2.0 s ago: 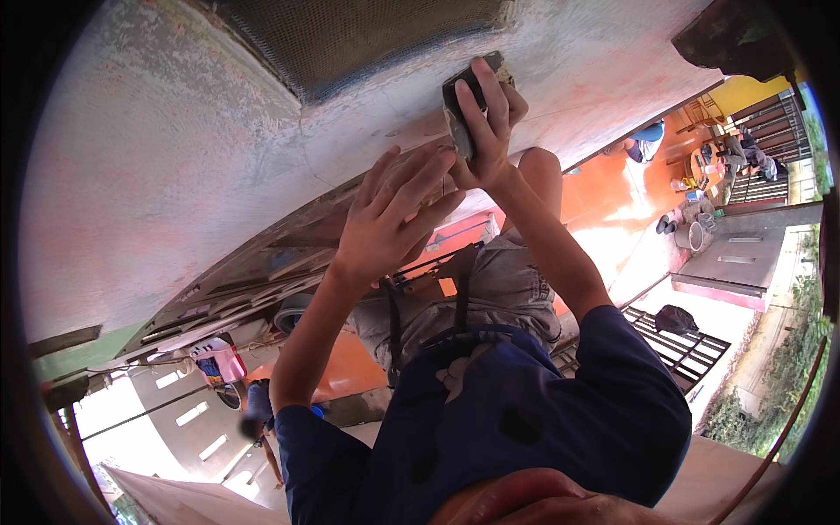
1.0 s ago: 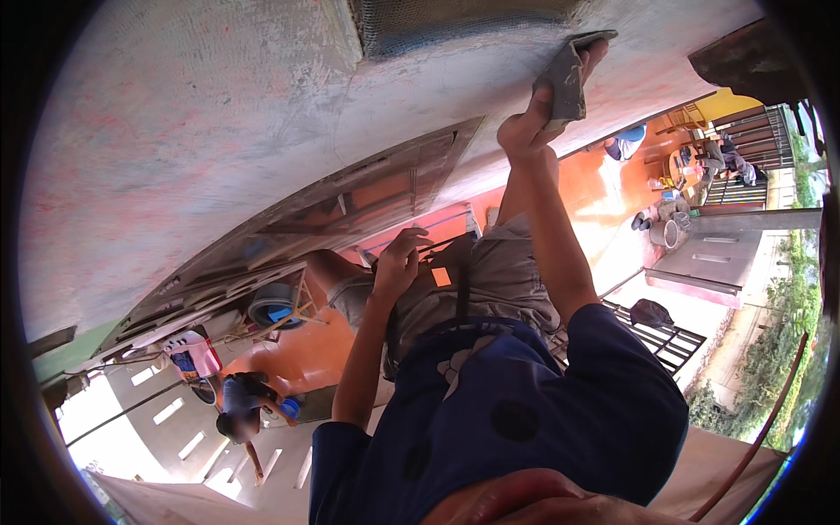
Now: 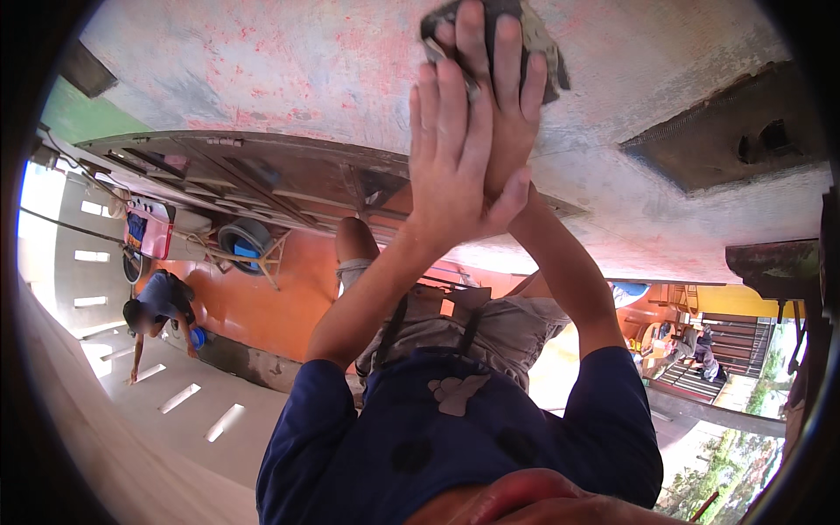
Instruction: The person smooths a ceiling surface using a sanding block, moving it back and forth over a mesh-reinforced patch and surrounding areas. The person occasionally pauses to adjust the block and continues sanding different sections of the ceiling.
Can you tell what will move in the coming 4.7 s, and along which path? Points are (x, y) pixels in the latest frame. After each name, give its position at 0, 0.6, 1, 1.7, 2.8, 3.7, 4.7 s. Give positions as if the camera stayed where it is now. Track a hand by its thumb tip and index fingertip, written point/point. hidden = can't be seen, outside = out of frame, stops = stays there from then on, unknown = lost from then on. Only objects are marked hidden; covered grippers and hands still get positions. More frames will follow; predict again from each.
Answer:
dark gray sandpaper block: (493, 47) (503, 150) (470, 115) (583, 201) (684, 238) hidden (771, 214)
left hand: (517, 170)/(470, 93) (516, 203)/(486, 157) (500, 179)/(470, 120) (557, 247)/(582, 226) (432, 261)/(448, 260) (434, 274)/(424, 273) (435, 283)/(428, 274)
right hand: (429, 99)/(440, 41) (461, 153)/(467, 118) (430, 149)/(415, 109) (523, 200)/(555, 186) (674, 224)/(701, 230) unknown

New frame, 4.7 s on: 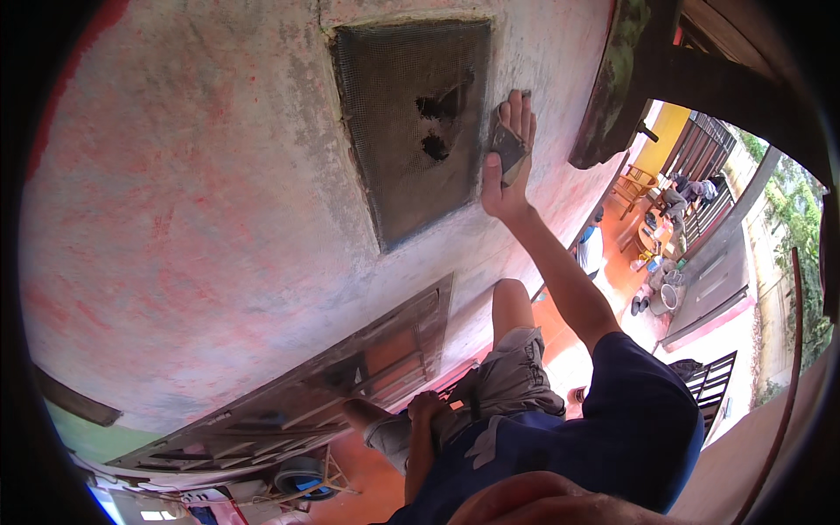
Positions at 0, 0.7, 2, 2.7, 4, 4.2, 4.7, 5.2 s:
dark gray sandpaper block: (508, 142) (555, 85) hidden outside (567, 146) (551, 183) (552, 184) (593, 78)
left hand: (441, 397)/(432, 396) (437, 401)/(428, 398) (426, 399)/(418, 402) (428, 405)/(420, 403) (426, 403)/(419, 405) (431, 405)/(417, 404) (429, 399)/(422, 404) (430, 398)/(426, 401)
right hand: (502, 137)/(515, 74) (530, 88)/(548, 58) (566, 15)/outside (496, 19)/outside (544, 161)/(557, 134) (536, 182)/(554, 154) (540, 180)/(556, 149) (570, 91)/(593, 65)

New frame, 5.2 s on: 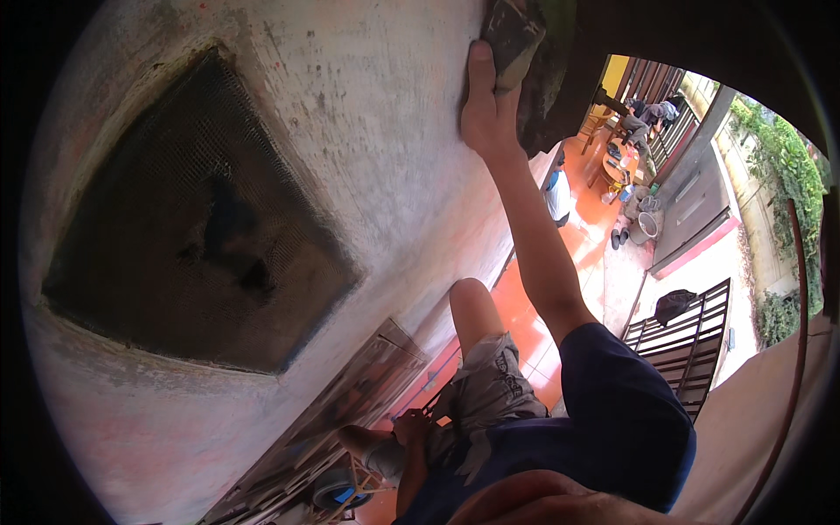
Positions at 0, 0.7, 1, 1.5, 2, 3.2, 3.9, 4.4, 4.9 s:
dark gray sandpaper block: (512, 37) (498, 144) (513, 61) (497, 168) (485, 188) (527, 87) (458, 208) (383, 323) (293, 431)
right hand: (477, 66)/(509, 15) (476, 122)/(496, 79) (486, 71)/(507, 28) (472, 170)/(488, 123) (469, 170)/(492, 118) (490, 116)/(504, 83) (429, 223)/(436, 183) (386, 303)/(387, 271) (322, 445)/(287, 414)

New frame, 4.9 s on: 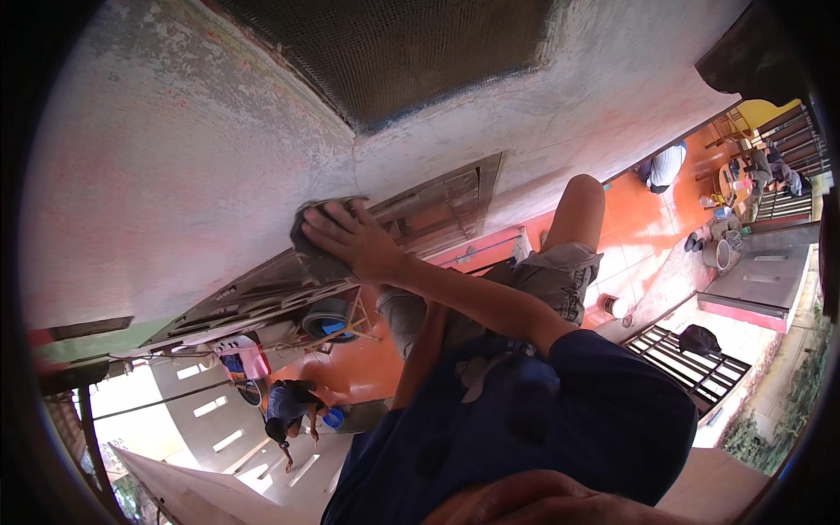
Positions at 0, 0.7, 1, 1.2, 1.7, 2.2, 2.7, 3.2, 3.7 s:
dark gray sandpaper block: (325, 239) (388, 274) (398, 282) (396, 290) (404, 282) (295, 235) (309, 233) (304, 230) (243, 264)
left hand: (461, 271)/(459, 272) (378, 298)/(385, 283) (390, 301)/(386, 286) (381, 297)/(387, 284) (375, 295)/(384, 282) (323, 217)/(266, 232) (336, 224)/(287, 231) (318, 219)/(270, 239) (229, 266)/(213, 279)
right hand: (349, 267)/(328, 218) (406, 276)/(400, 254) (420, 275)/(414, 252) (417, 282)/(412, 261) (415, 254)/(415, 246) (451, 222)/(443, 217) (463, 224)/(453, 219) (605, 169)/(596, 157) (548, 111)/(542, 90)

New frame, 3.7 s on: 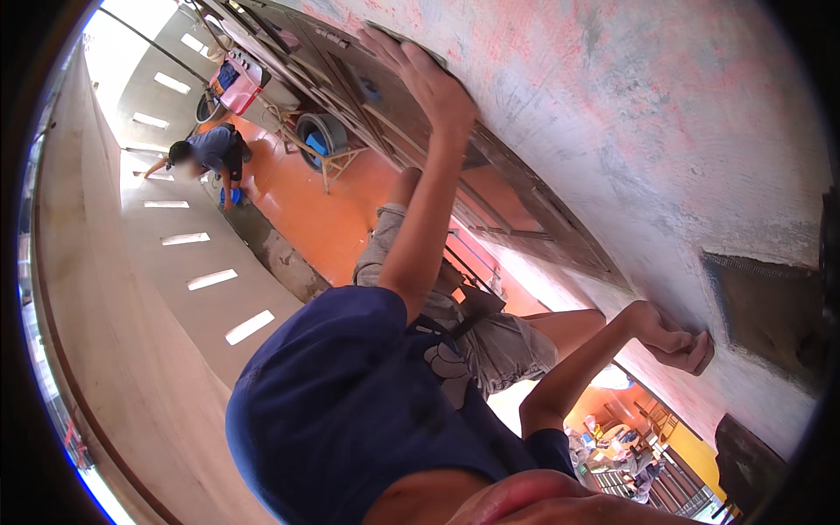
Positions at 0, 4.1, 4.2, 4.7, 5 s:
dark gray sandpaper block: (417, 52) (367, 29) (433, 74) (410, 61) (508, 128)
left hand: (414, 37)/(369, 18) outside/(295, 3) (416, 41)/(361, 28) (400, 47)/(367, 31) (510, 119)/(450, 74)
right hand: (694, 340)/(705, 329) (694, 324)/(692, 314) (693, 323)/(691, 313) (685, 315)/(684, 305) (686, 317)/(685, 307)

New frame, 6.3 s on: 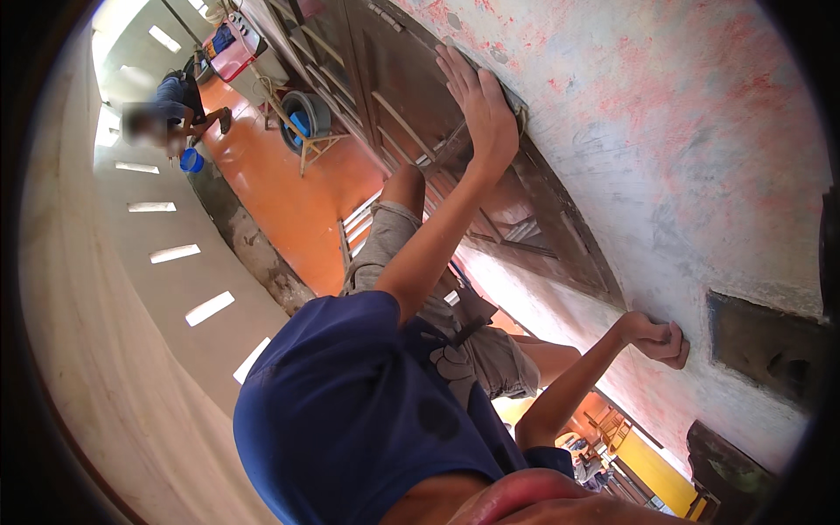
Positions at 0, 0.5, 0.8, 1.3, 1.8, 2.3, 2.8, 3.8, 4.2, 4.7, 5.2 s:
dark gray sandpaper block: (505, 97) (511, 112) (506, 116) (505, 109) (518, 115) (531, 122) (551, 112) (600, 100) outside outside outside
left hand: (502, 86)/(460, 54) (513, 98)/(471, 62) (499, 105)/(473, 70) (516, 115)/(475, 70) unknown

